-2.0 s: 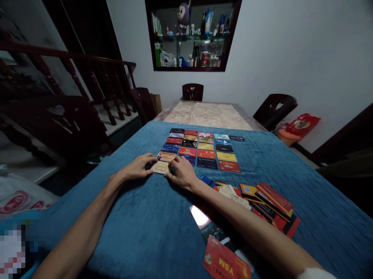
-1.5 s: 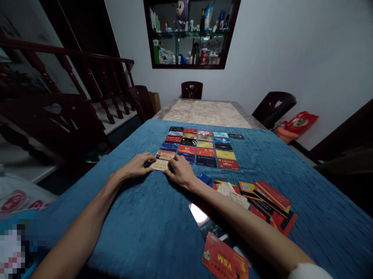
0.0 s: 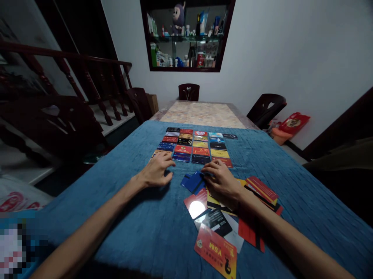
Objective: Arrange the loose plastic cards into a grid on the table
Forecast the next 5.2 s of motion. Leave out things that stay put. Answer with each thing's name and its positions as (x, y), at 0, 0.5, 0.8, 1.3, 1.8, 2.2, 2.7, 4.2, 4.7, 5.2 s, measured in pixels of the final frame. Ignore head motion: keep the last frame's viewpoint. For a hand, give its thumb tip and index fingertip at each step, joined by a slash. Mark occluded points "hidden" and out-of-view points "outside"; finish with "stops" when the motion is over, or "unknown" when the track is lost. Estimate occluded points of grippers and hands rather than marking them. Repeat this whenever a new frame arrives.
dark blue plastic card: (194, 182) (197, 184) (197, 184) (198, 185) (198, 185) (196, 178) (194, 179) (192, 174) (193, 169) (183, 160)
left hand: (171, 173)/(175, 170) (201, 190)/(195, 180) (201, 193)/(193, 182) (198, 194)/(192, 185) (194, 195)/(190, 191) (189, 180)/(191, 186) (182, 175)/(188, 176) (180, 170)/(188, 167) (184, 174)/(190, 160) (174, 166)/(181, 156)
right hand: (204, 176)/(199, 173) (203, 180)/(193, 174) (203, 186)/(194, 177) (204, 190)/(195, 182) (206, 190)/(197, 187) (205, 182)/(199, 184) (207, 180)/(195, 174) (201, 177)/(195, 165) (201, 175)/(197, 162) (190, 169)/(188, 156)

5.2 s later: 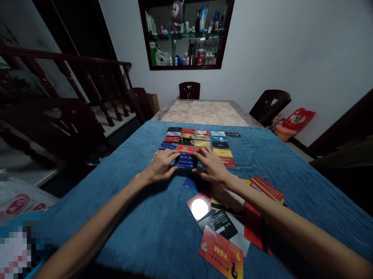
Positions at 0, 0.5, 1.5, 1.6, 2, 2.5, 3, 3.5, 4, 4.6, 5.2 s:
dark blue plastic card: (185, 161) (171, 148) (167, 147) stops
red card with gold stripe: (200, 206) (200, 206) (200, 206) (200, 206) (200, 206) (200, 206) (200, 206) (200, 206) (203, 203) (204, 199) (198, 193)
left hand: (176, 167)/(183, 156) (162, 152)/(168, 146) (161, 149)/(166, 146) (162, 149)/(166, 147) (162, 148)/(166, 146) (163, 148)/(165, 146) (174, 150)/(176, 148) (200, 188)/(201, 182) (205, 218)/(203, 201) (201, 214)/(198, 200) (188, 201)/(189, 195)
right hand: (192, 170)/(190, 156) (177, 155)/(177, 146) (174, 151)/(174, 147) (174, 150)/(174, 147) (172, 150)/(174, 146) (174, 149)/(174, 145) (188, 156)/(186, 152) (204, 177)/(200, 175) (208, 191)/(203, 187) (208, 194)/(205, 190) (206, 194)/(203, 188)

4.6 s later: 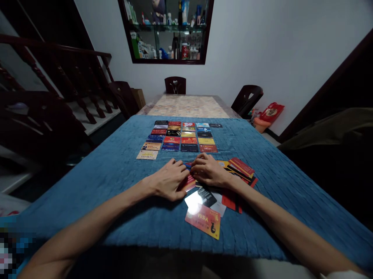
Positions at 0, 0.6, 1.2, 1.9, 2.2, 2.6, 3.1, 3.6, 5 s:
red card with gold stripe: (189, 181) (185, 177) (182, 169) (182, 164) (184, 164) (183, 163) (183, 162) (185, 160) (176, 121)
left hand: (186, 193)/(184, 182) (175, 184)/(176, 179) (171, 172)/(177, 173) (171, 160)/(177, 161) (172, 162)/(179, 160) (173, 160)/(178, 158) (173, 159)/(178, 156) (176, 165)/(181, 152) (170, 125)/(171, 122)
right hand: (193, 176)/(190, 174) (191, 176)/(188, 172) (190, 171)/(184, 169) (194, 164)/(189, 161) (196, 163)/(191, 159) (192, 165)/(189, 157) (192, 164)/(188, 154) (193, 164)/(191, 153) (183, 124)/(182, 122)

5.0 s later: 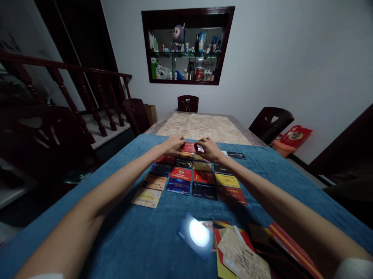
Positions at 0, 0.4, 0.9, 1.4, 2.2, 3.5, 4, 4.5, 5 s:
left hand: (181, 152)/(183, 148) (178, 149)/(182, 147) (178, 149)/(181, 149) (177, 150)/(181, 150) (178, 150)/(182, 150) (178, 151)/(186, 149) (182, 147)/(185, 146) (184, 160)/(186, 163) (186, 199)/(192, 202)
right hand: (196, 152)/(195, 148) (193, 149)/(192, 148) (192, 151)/(191, 148) (193, 151)/(191, 150) (194, 152)/(191, 150) (196, 151)/(191, 149) (197, 149)/(193, 148) (200, 157)/(198, 158) (201, 186)/(200, 187)

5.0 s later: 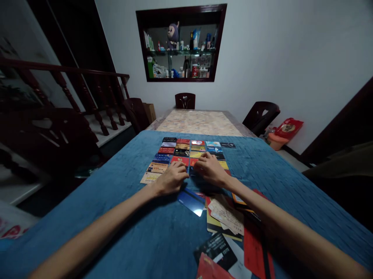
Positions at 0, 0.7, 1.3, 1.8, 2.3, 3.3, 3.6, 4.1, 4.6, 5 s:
blue plastic card: (191, 201) (190, 204) (189, 202) (189, 198) (199, 196) (200, 200) (198, 200) (195, 200) (193, 200) (192, 202)
left hand: (184, 178)/(189, 180) (185, 208)/(193, 199) (183, 207)/(191, 197) (189, 206)/(195, 189) (193, 209)/(195, 178) (194, 216)/(196, 188) (193, 213)/(195, 191) (190, 207)/(193, 192) stops
right hand: (196, 168)/(195, 170) (193, 211)/(191, 201) (193, 212)/(192, 200) (192, 207)/(188, 189) (198, 204)/(189, 180) (202, 207)/(205, 190) (200, 207)/(205, 193) (202, 206)/(200, 186) (204, 204)/(199, 190) (204, 206)/(198, 193)

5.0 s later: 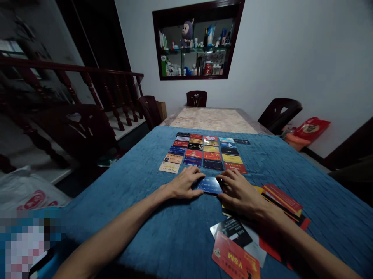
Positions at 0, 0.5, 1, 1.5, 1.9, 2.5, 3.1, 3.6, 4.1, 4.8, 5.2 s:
blue plastic card: (209, 185) (195, 161) (179, 146) (176, 148) (176, 148) (178, 148) (181, 148) stops
beige card with small print: hidden (241, 203) (241, 203) (241, 203) (241, 203) (241, 203) (241, 203) (241, 203) (241, 203) (229, 196) (228, 196)
left hand: (202, 193)/(206, 179) (187, 167)/(192, 159) (174, 150)/(177, 146) (171, 152)/(175, 150) (171, 152)/(175, 150) (172, 151)/(176, 149) (173, 146)/(175, 146) (198, 156)/(200, 157) (231, 200)/(234, 198) (226, 202)/(228, 198) (224, 200)/(223, 198)
right hand: (219, 193)/(213, 181) (202, 170)/(200, 160) (185, 152)/(186, 147) (182, 154)/(183, 149) (181, 154)/(183, 150) (182, 153)/(183, 150) (193, 149)/(192, 147) (220, 162)/(218, 161) (233, 176)/(232, 178) (235, 198)/(235, 197) (236, 209)/(234, 199)

